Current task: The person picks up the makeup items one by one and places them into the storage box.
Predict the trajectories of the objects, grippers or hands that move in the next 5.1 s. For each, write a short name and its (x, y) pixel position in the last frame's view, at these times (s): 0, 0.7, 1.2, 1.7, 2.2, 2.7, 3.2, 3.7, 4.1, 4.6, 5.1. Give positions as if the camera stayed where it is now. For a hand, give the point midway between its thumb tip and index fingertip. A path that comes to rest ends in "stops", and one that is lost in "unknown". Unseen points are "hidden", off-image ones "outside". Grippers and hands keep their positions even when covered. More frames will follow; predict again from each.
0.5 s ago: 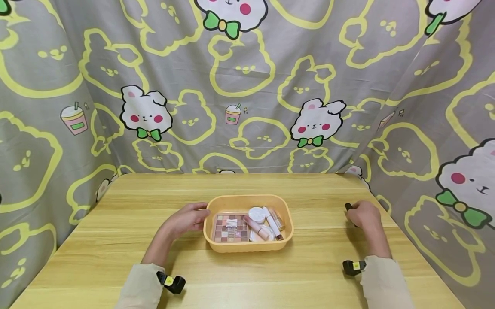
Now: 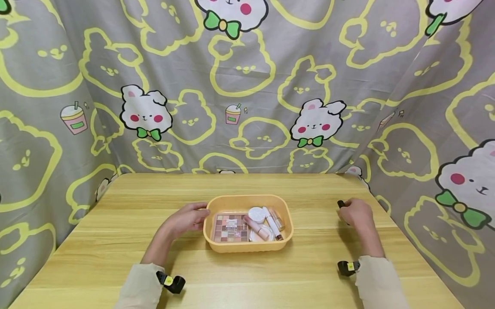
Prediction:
black lipstick tube with gold band: (343, 208) (331, 204) (324, 201) (312, 200) (301, 200) (294, 199) (284, 200) (274, 204) (269, 207) (259, 213) (251, 222)
right hand: (346, 208) (334, 206) (326, 205) (314, 204) (302, 203) (295, 202) (284, 204) (274, 207) (268, 210) (258, 219) (252, 229)

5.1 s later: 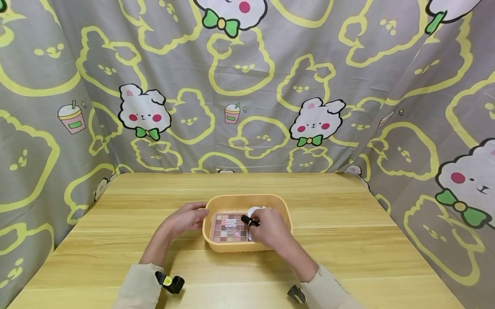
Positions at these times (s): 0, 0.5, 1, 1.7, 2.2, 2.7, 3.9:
black lipstick tube with gold band: (250, 221) (249, 223) (247, 225) (247, 226) (247, 227) (247, 229) (248, 234)

